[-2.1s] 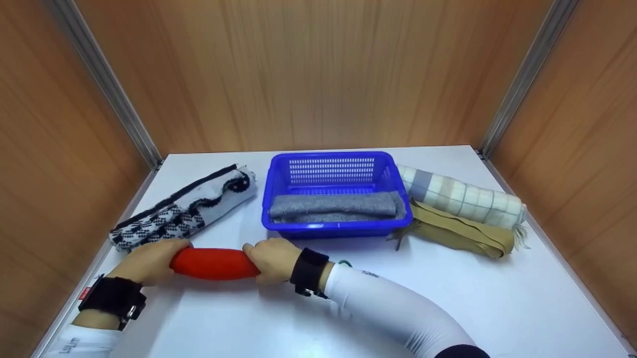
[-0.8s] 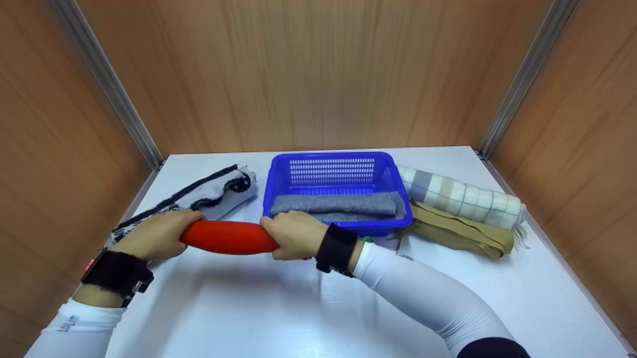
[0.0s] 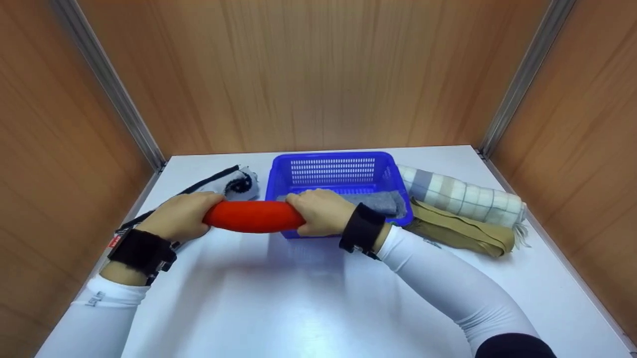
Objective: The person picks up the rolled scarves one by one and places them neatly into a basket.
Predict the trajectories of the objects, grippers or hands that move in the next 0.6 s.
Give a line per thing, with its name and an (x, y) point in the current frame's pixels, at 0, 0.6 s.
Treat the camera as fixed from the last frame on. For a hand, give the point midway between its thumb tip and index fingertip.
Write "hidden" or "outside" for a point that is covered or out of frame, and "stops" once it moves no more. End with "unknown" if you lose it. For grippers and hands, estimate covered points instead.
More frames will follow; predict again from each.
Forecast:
red rolled scarf: (254, 216) (275, 202)
left hand: (213, 217) (232, 204)
right hand: (287, 219) (305, 206)

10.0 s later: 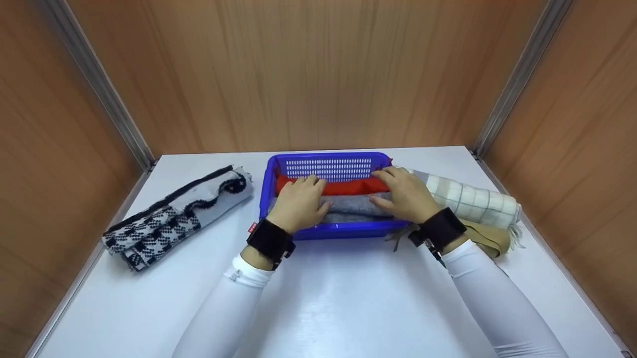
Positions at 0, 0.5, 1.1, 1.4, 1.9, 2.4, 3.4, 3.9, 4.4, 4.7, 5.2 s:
tan rolled scarf: (482, 236) (482, 236) (482, 236) (482, 236) (482, 236) (482, 236) (482, 236) (442, 227) (441, 226) (443, 227) (446, 229)
left hand: (324, 195) (334, 203) (349, 209) (355, 211) (362, 215) (369, 221) (384, 224) (387, 225) (397, 229) (401, 234) (413, 244)
right hand: (366, 187) (371, 193) (385, 197) (395, 199) (412, 203) (424, 208) (442, 228) (440, 226) (449, 230) stops

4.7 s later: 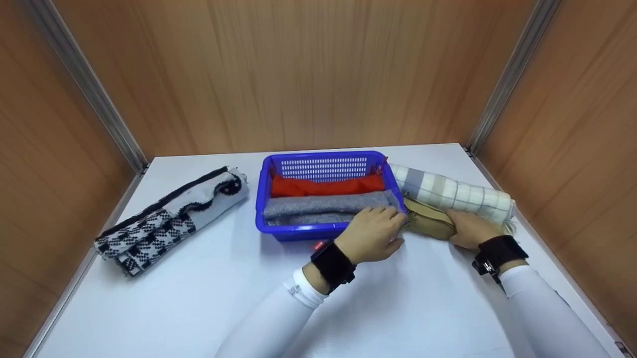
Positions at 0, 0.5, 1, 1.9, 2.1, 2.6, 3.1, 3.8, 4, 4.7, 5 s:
tan rolled scarf: (442, 226) (443, 227) (444, 230) (444, 240) (443, 240) (445, 243) (444, 246) stops
left hand: (398, 232) (410, 242) (421, 255) (421, 261) (422, 257) (426, 252) (425, 247) (424, 241) (423, 243) (421, 248) (421, 251)
right hand: (443, 226) (443, 230) (445, 234) (442, 241) (442, 242) (441, 243) (440, 244) (440, 245) (440, 246) (450, 248) (451, 248)

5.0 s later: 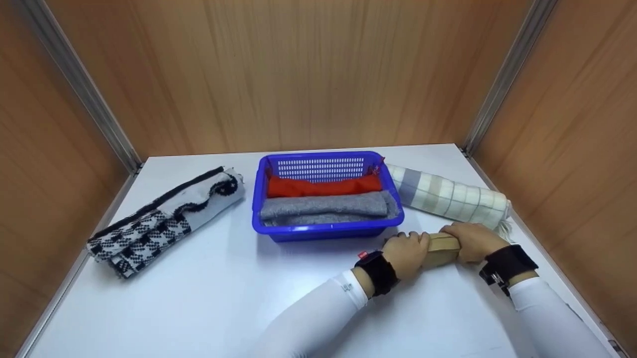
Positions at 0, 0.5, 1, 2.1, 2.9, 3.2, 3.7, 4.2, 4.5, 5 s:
tan rolled scarf: (441, 250) (441, 248) (443, 243) (443, 230) (438, 220) (436, 216) (431, 210) (421, 205) (415, 201) (406, 199)
left hand: (418, 251) (418, 246) (420, 241) (421, 237) (419, 228) (417, 225) (411, 217) (403, 212) (395, 211) (385, 209)
right hand: (448, 248) (449, 246) (450, 241) (449, 223) (442, 211) (440, 210) (437, 203) (433, 200) (427, 198) (416, 198)

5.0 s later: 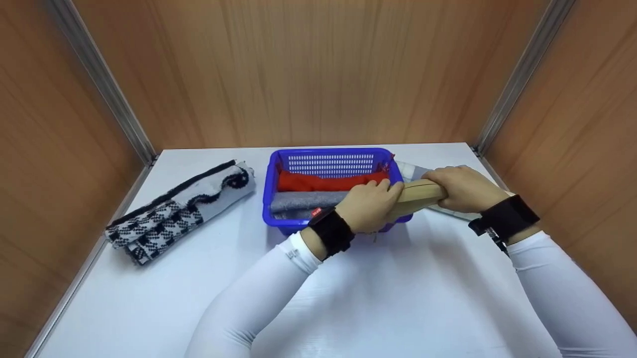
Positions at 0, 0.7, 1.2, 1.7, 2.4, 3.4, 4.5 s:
tan rolled scarf: (415, 196) (405, 194) (398, 192) (389, 190) (376, 191) (361, 191) (349, 183)
left hand: (394, 205) (385, 199) (377, 197) (366, 195) (353, 195) (337, 192) (323, 183)
right hand: (425, 195) (415, 194) (406, 192) (399, 189) (389, 191) (379, 190) (369, 180)

